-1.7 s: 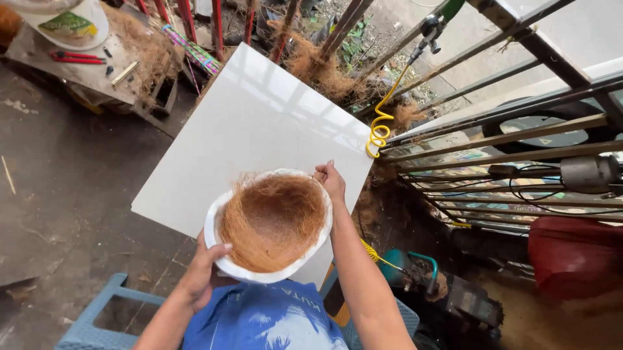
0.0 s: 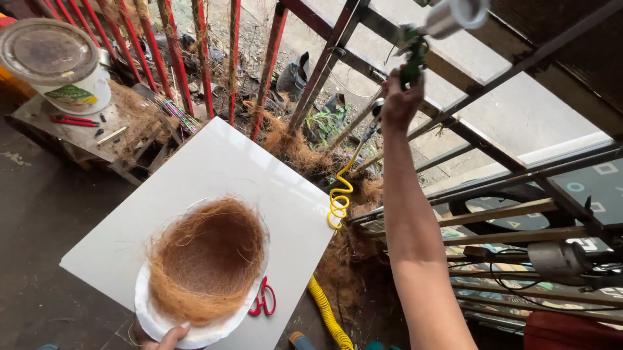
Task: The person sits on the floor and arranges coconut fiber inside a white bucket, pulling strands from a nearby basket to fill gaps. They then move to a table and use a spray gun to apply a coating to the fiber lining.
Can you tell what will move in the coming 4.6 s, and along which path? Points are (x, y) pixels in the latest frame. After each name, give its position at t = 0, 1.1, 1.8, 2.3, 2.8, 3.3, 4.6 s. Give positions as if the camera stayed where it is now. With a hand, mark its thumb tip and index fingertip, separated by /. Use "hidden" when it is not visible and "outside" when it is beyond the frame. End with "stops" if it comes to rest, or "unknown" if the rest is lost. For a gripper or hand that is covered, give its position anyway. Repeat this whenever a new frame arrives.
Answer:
white bucket lined with coconut fiber: (202, 272) (188, 242) (184, 245) stops
green spray gun with metal cup: (421, 47) (283, 275) (267, 278) (268, 273) (269, 266) (273, 258) (257, 269)
left hand: (183, 335)/(142, 318) (169, 249)/(148, 217) (164, 254)/(148, 218) stops
right hand: (395, 69)/(401, 65) (268, 306)/(271, 307) (256, 308)/(265, 314) (258, 305)/(266, 310) (257, 295)/(263, 301) (256, 285)/(259, 287) (251, 303)/(254, 305)

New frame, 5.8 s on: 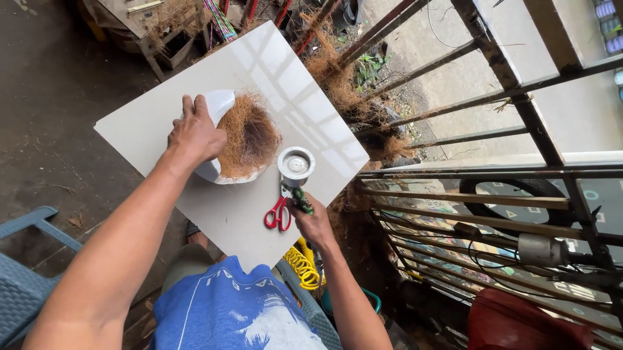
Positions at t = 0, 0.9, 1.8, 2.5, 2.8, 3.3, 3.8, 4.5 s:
white bucket lined with coconut fiber: (237, 137) (217, 134) (230, 142) (234, 142) (232, 139) (232, 137) (240, 144) (252, 136)
green spray gun with metal cup: (296, 183) (324, 186) (287, 162) (298, 160) (295, 162) (287, 171) (313, 189) (283, 190)
left hand: (212, 141)/(196, 101) (208, 174)/(165, 162) (225, 182)/(181, 167) (226, 184)/(182, 168) (222, 184)/(179, 163) (220, 185)/(181, 156) (217, 185)/(184, 152) (235, 173)/(206, 132)
right hand: (289, 206)/(293, 207) (300, 199)/(294, 203) (272, 187)/(273, 192) (280, 184)/(279, 191) (280, 188)/(279, 192) (273, 200)/(274, 204) (292, 207)/(291, 212) (265, 219)/(271, 220)

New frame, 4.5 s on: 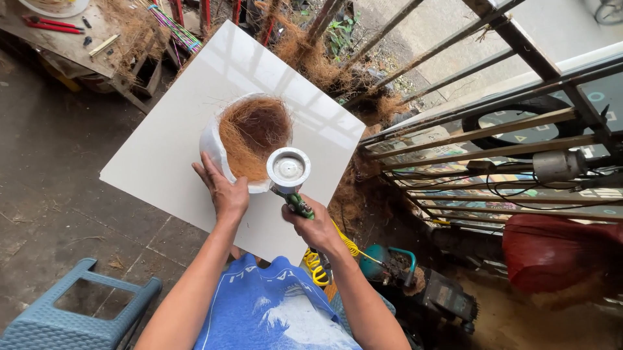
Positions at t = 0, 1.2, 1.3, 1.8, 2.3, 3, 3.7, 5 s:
white bucket lined with coconut fiber: (246, 142) (250, 141) (250, 141) (251, 141) (252, 144) (261, 153) (250, 161) (253, 151)
green spray gun with metal cup: (290, 186) (298, 164) (297, 167) (310, 179) (301, 174) (312, 166) (299, 187) (278, 182)
left hand: (241, 182)/(203, 152) (245, 184)/(210, 150) (245, 183)/(209, 149) (243, 184)/(207, 149) (241, 187)/(209, 150) (245, 196)/(226, 151) (212, 195)/(190, 161) (217, 194)/(192, 159)
right hand: (283, 217)/(288, 216) (288, 196)/(292, 198) (290, 197)/(294, 201) (308, 209)/(311, 210) (292, 205)/(295, 206) (299, 197)/(304, 200) (294, 215)/(298, 216) (277, 213)/(280, 214)

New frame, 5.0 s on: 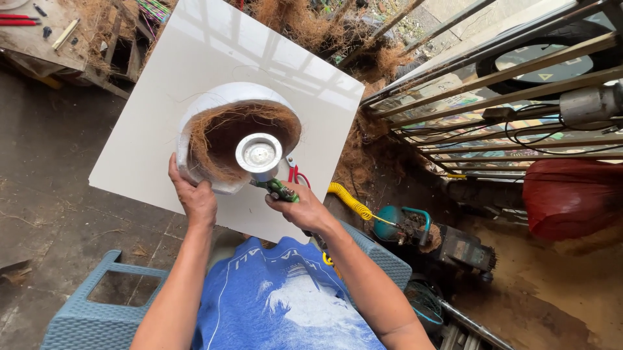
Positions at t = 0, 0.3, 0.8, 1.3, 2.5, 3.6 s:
white bucket lined with coconut fiber: (238, 136) (236, 133) (239, 127) (248, 145) (263, 125) (257, 118)
green spray gun with metal cup: (266, 171) (268, 171) (271, 167) (316, 145) (316, 146) (434, 145)
left hand: (208, 187)/(173, 154) (207, 186)/(172, 155) (214, 181)/(178, 152) (211, 182)/(187, 151) (239, 160)/(212, 127) (240, 147)/(205, 138)
right hand: (269, 204)/(273, 205) (278, 204)/(281, 202) (275, 201)/(277, 198) (302, 178)/(305, 176) (308, 179)/(314, 184) (402, 155)/(399, 153)

